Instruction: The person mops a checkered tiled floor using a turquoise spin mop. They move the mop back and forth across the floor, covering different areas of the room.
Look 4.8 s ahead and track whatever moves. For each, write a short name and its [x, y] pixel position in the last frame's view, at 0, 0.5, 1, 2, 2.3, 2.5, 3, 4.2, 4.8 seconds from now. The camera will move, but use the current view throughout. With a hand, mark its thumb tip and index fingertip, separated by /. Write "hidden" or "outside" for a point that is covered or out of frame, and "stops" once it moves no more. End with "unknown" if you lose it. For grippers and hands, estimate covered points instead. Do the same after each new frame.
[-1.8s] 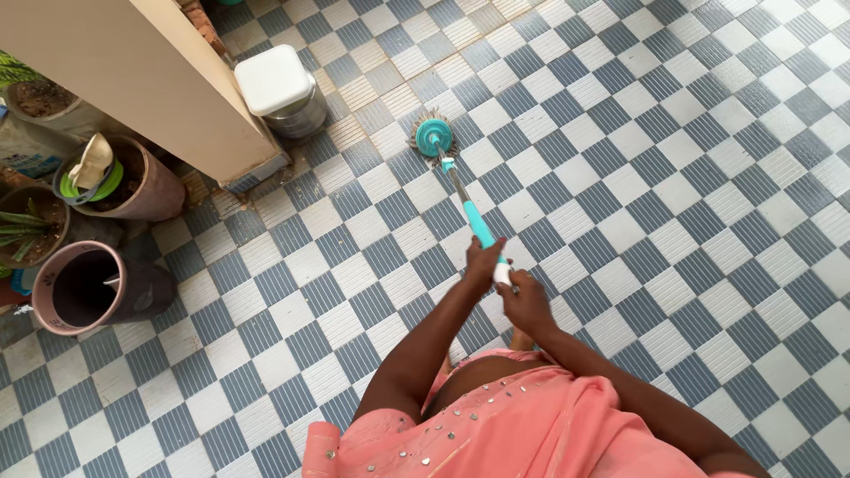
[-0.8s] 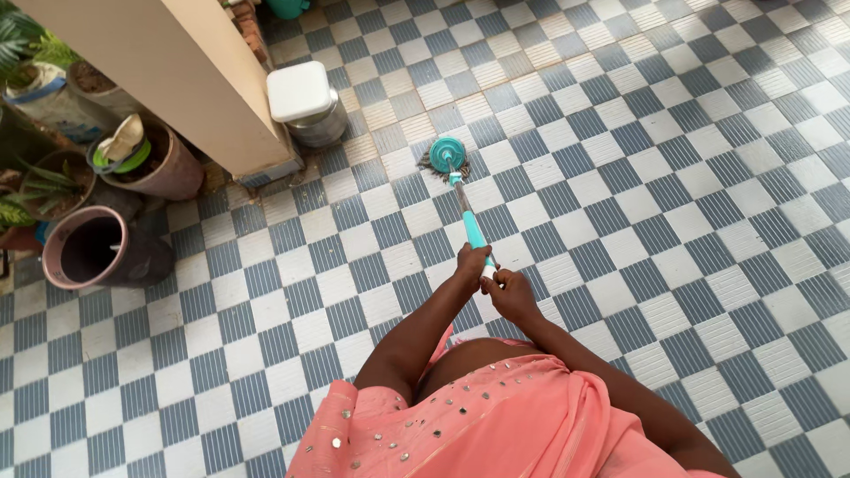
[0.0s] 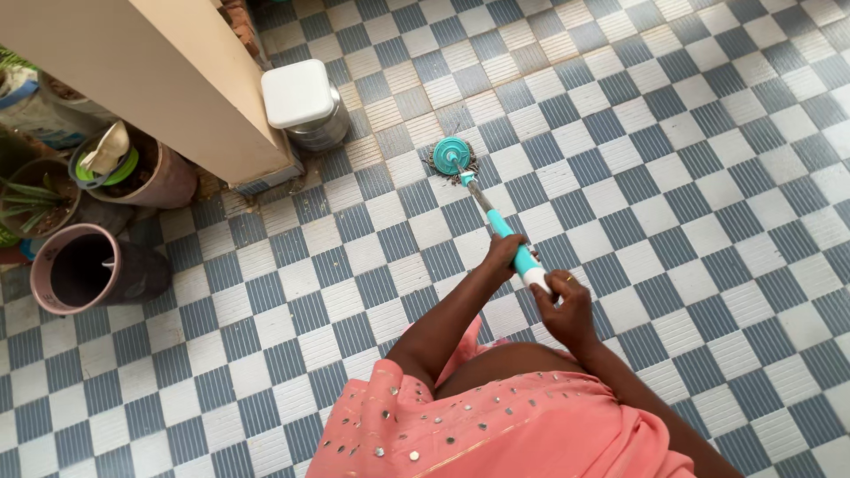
turquoise spin mop: [490, 210] [468, 173] [467, 156] [499, 153] [509, 149] [520, 149] [557, 149] [634, 136] [643, 125]
left hand: [524, 239]/[510, 235] [495, 194]/[480, 192] [494, 180]/[479, 178] [519, 191]/[499, 180] [526, 188]/[507, 179] [533, 187]/[523, 183] [574, 185]/[556, 181] [635, 170]/[620, 171] [648, 160]/[631, 161]
right hand: [536, 287]/[545, 289] [493, 258]/[499, 256] [479, 232]/[492, 237] [490, 224]/[504, 236] [502, 213]/[514, 224] [504, 206]/[522, 219] [569, 207]/[579, 224] [667, 181]/[678, 206] [688, 175]/[693, 199]

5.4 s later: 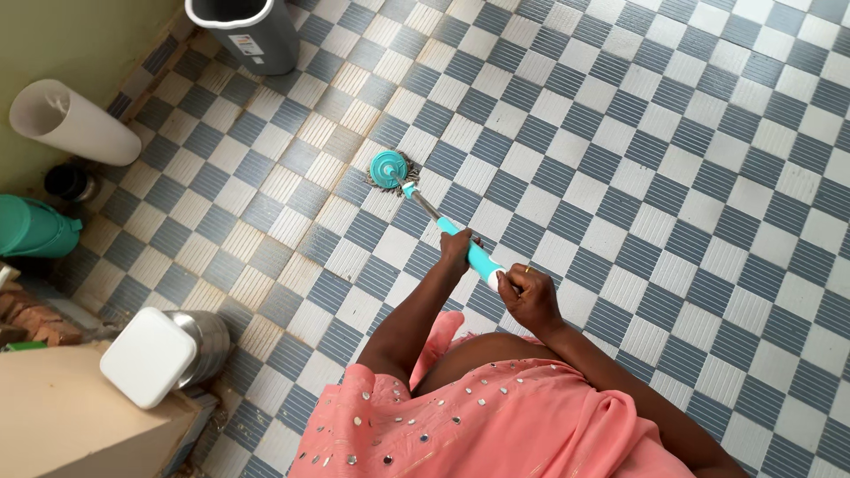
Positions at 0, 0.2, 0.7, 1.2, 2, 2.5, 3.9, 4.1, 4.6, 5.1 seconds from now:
turquoise spin mop: [440, 219] [432, 208] [414, 202] [393, 199] [372, 178] [383, 167] [454, 158] [464, 156] [486, 150] [511, 139]
left hand: [472, 227]/[457, 231] [467, 221]/[449, 220] [446, 214]/[428, 217] [432, 207]/[421, 212] [411, 189]/[400, 192] [420, 191]/[410, 189] [473, 193]/[465, 185] [485, 194]/[475, 186] [504, 185]/[497, 179] [523, 169]/[513, 169]
right hand: [499, 275]/[514, 291] [487, 262]/[504, 280] [469, 248]/[483, 266] [439, 244]/[455, 259] [382, 244]/[403, 249] [388, 244]/[405, 246] [430, 223]/[441, 243] [450, 219]/[464, 237] [473, 211]/[487, 229] [494, 206]/[502, 210]

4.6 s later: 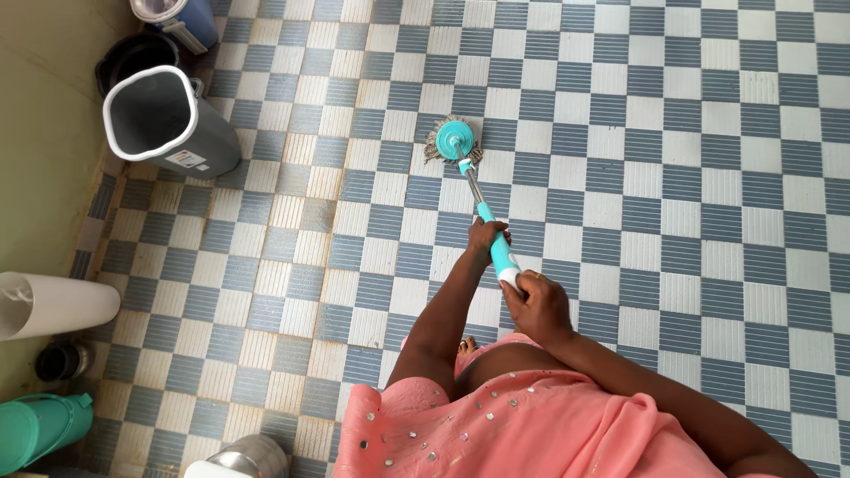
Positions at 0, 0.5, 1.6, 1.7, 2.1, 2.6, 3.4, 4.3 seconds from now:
turquoise spin mop: [481, 204] [501, 184] [502, 130] [494, 128] [454, 103] [415, 91] [369, 87] [350, 115]
left hand: [507, 224]/[496, 218] [519, 200]/[507, 201] [525, 148]/[508, 149] [519, 147]/[499, 148] [485, 121]/[472, 126] [445, 105]/[443, 114] [404, 100]/[397, 106] [394, 127]/[376, 139]
right hand: [501, 283]/[523, 297] [519, 270]/[529, 270] [564, 185]/[580, 193] [559, 177]/[579, 187] [507, 141]/[526, 147] [455, 121]/[473, 125] [416, 117]/[436, 118] [402, 131]/[422, 123]

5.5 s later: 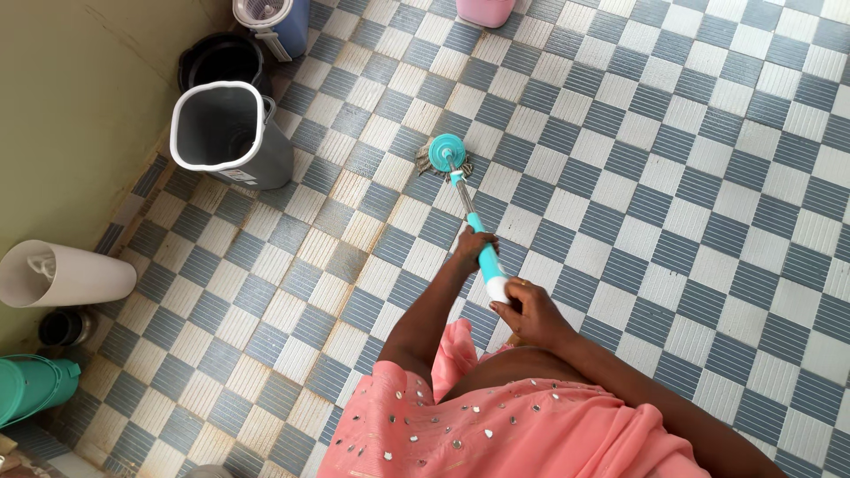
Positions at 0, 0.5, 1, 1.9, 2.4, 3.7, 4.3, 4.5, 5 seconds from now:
turquoise spin mop: [471, 214] [505, 204] [524, 185] [510, 129] [527, 107] [591, 101] [596, 90] [609, 80] [652, 60]
left hand: [499, 234]/[480, 223] [525, 230]/[510, 219] [543, 207]/[529, 204] [531, 155]/[515, 154] [550, 140]/[525, 136] [596, 144]/[586, 137] [599, 126]/[586, 129] [607, 127]/[596, 125] [637, 110]/[626, 100]
right hand: [492, 306]/[507, 305] [517, 293]/[537, 296] [553, 266]/[569, 266] [532, 205]/[549, 209] [547, 165]/[566, 177] [569, 144]/[570, 161] [567, 136]/[574, 148] [585, 123]/[595, 134] [620, 103]/[630, 117]

